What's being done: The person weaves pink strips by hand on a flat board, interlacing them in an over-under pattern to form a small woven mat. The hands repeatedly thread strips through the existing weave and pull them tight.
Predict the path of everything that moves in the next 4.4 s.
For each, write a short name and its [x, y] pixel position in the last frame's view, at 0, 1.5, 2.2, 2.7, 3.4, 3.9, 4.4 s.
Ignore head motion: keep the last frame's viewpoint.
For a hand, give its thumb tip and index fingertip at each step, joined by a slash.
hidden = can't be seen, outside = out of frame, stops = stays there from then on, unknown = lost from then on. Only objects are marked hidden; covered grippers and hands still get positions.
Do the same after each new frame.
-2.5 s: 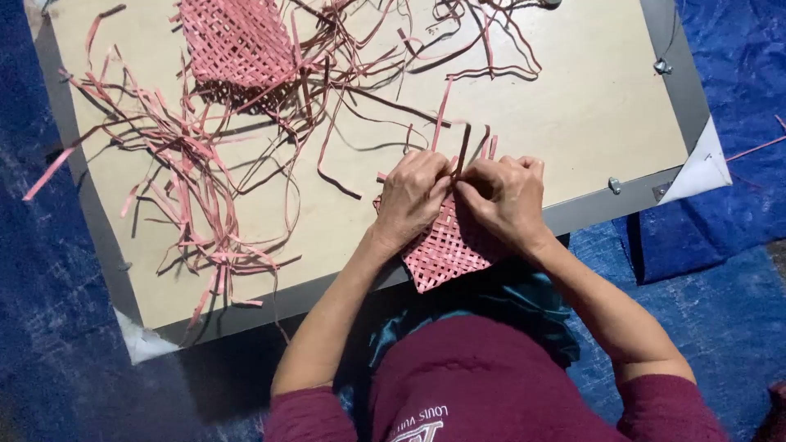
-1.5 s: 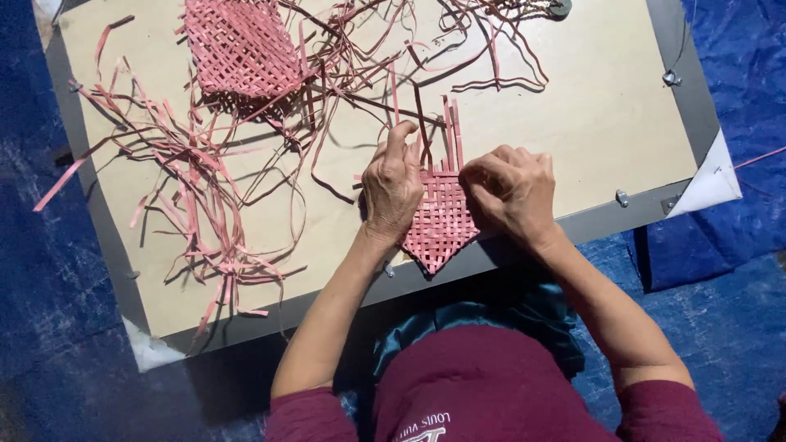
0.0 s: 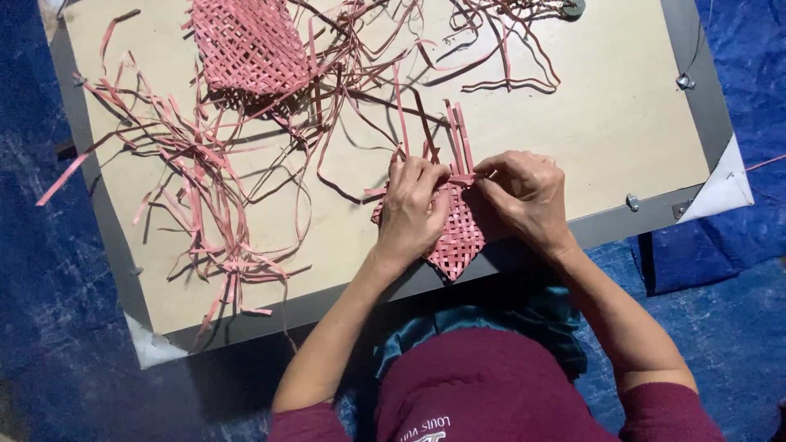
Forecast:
pink woven mat with long loose ends: [445, 223] [450, 227] [450, 228] [448, 230] [468, 237] [460, 236] [460, 236]
left hand: [440, 191]/[449, 177] [455, 186]/[452, 186] [460, 184]/[454, 189] [488, 232]/[456, 188] [458, 224]/[465, 216] [433, 215]/[430, 182] [436, 215]/[435, 192]
right hand: [479, 177]/[475, 174] [478, 190]/[476, 186] [477, 186]/[484, 154] [476, 192]/[481, 182] [467, 207]/[461, 194] [462, 214]/[455, 190] [458, 214]/[457, 194]

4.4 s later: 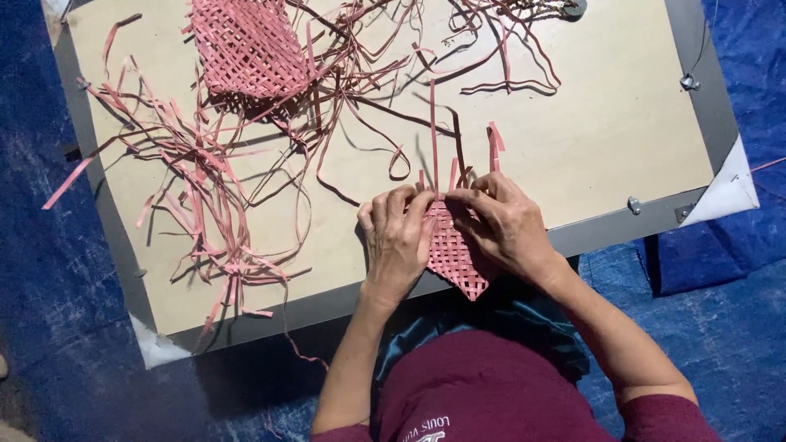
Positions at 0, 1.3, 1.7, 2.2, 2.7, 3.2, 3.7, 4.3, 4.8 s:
left hand: [433, 220]/[433, 196] [437, 199]/[438, 189] [432, 200]/[437, 189] [414, 192]/[407, 214] [423, 205]/[418, 212] [425, 212]/[425, 219] [421, 225]/[429, 226] [409, 192]/[420, 192] [410, 202]/[431, 175]
right hand: [455, 219]/[453, 199] [458, 219]/[462, 202] [459, 218]/[462, 199] [459, 214]/[462, 197] [458, 217]/[462, 199] [460, 217]/[464, 200] [461, 220]/[460, 206] [459, 203]/[460, 189] [456, 204]/[459, 189]

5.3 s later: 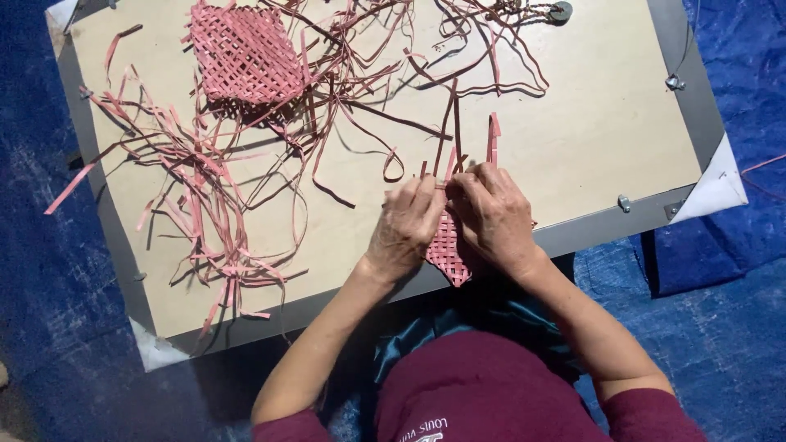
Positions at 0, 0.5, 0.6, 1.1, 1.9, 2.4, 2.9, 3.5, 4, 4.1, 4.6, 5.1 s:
left hand: [427, 203]/[440, 191] [417, 201]/[442, 177] [418, 202]/[440, 179] [418, 203]/[443, 180] [441, 197]/[458, 180] [425, 196]/[451, 175] [435, 203]/[456, 178] [443, 201]/[457, 188] [449, 204]/[463, 188] [460, 208]/[470, 192] stops
right hand: [450, 202]/[451, 187] [489, 205]/[470, 188] [469, 228]/[453, 202] [456, 230]/[442, 193] [513, 204]/[502, 192] [493, 232]/[482, 216] [477, 226]/[480, 174] [474, 232]/[490, 185] [486, 211]/[491, 190] [497, 198]/[493, 188] [497, 192]/[495, 188] [500, 199]/[500, 200]

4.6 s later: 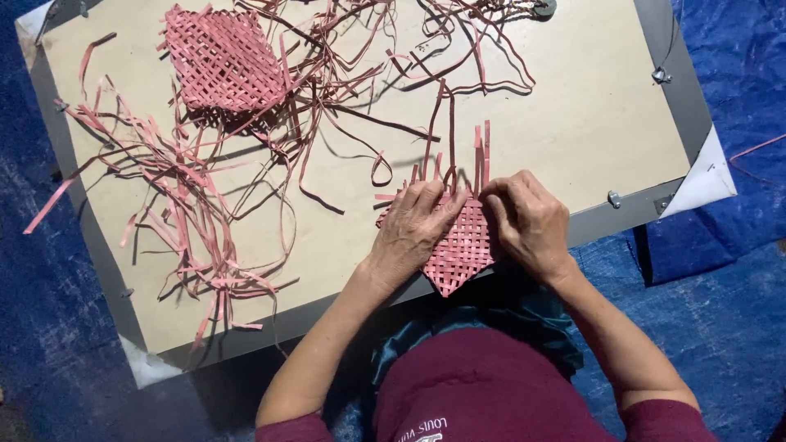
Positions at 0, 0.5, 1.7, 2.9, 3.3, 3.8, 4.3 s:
long pink strip: [528, 92] [528, 92] [528, 92] [549, 57] [525, 73] [525, 97] [472, 183]
left hand: [452, 215]/[463, 193] [454, 216]/[462, 199] [457, 237]/[469, 212] [454, 244]/[457, 207] [453, 241]/[458, 204] [451, 245]/[457, 205] [453, 248]/[456, 238]
right hand: [486, 194]/[483, 190] [490, 200]/[489, 201] [466, 203]/[483, 186] [550, 54]/[556, 59] [519, 81]/[517, 64] [521, 92]/[507, 100] [465, 179]/[450, 185]

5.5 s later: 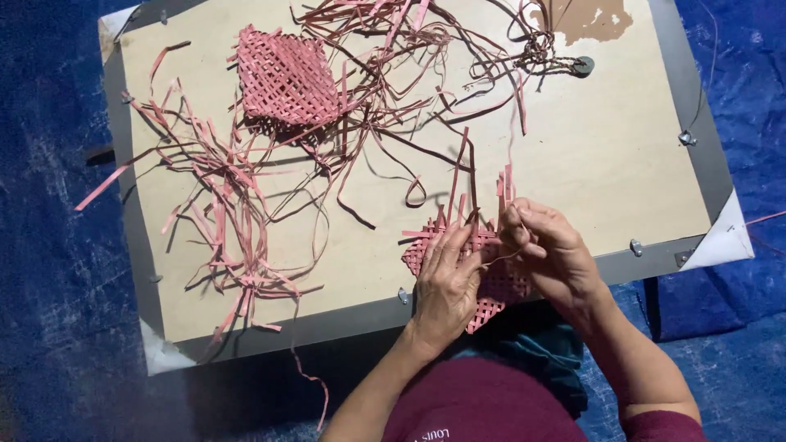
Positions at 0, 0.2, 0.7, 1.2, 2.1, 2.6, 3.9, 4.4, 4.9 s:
long pink strip: [512, 209] [504, 218] [542, 194] [638, 146] [517, 217] [504, 239] [529, 211] [599, 190] [571, 213]
left hand: [475, 264]/[487, 257] [469, 263]/[487, 259] [482, 264]/[488, 249] [477, 264]/[488, 251] [477, 262]/[479, 247] [451, 252]/[466, 242] [430, 244]/[431, 232] [462, 223]/[450, 218] [455, 222]/[441, 215]
right hand: [517, 210]/[512, 223] [507, 214]/[502, 225] [544, 187]/[546, 190] [699, 88]/[696, 89] [481, 246]/[480, 244] [499, 246]/[501, 249] [491, 242]/[498, 244] [507, 234]/[505, 234] [526, 222]/[521, 223]

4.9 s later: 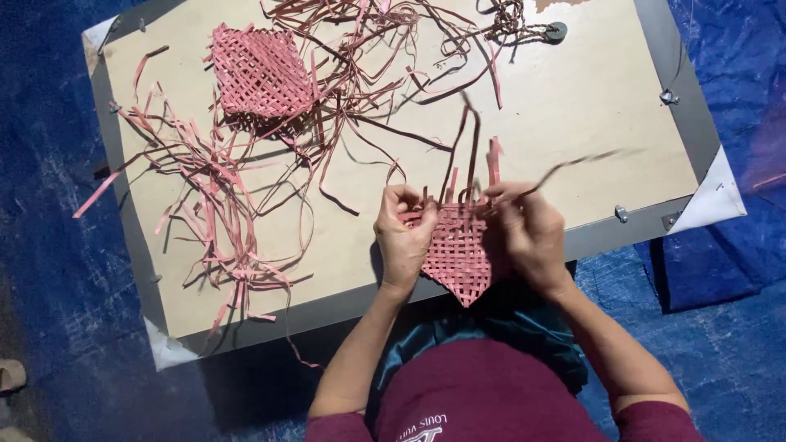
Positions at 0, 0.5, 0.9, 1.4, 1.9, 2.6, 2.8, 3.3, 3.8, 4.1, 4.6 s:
pink woven mat with long loose ends: [458, 248] [457, 235] [454, 226] [458, 228] [471, 236] [463, 240] [460, 243] [461, 243] stops
long pink strip: [540, 184] [575, 150] [584, 135] [580, 97] [459, 124] [453, 138] stops
left hand: [431, 204]/[416, 197] [425, 197]/[402, 178] [420, 212]/[402, 177] [423, 211]/[417, 185] [430, 208]/[430, 194] [422, 206]/[421, 197] stops
right hand: [498, 197]/[493, 199] [535, 173]/[528, 178] [542, 158]/[544, 156] [549, 115]/[554, 111] [439, 155]/[442, 151] [434, 183]/[438, 175] [435, 186]/[439, 176] [430, 185]/[438, 179] [432, 181]/[436, 175] [432, 184]/[435, 176] [427, 192]/[435, 185]

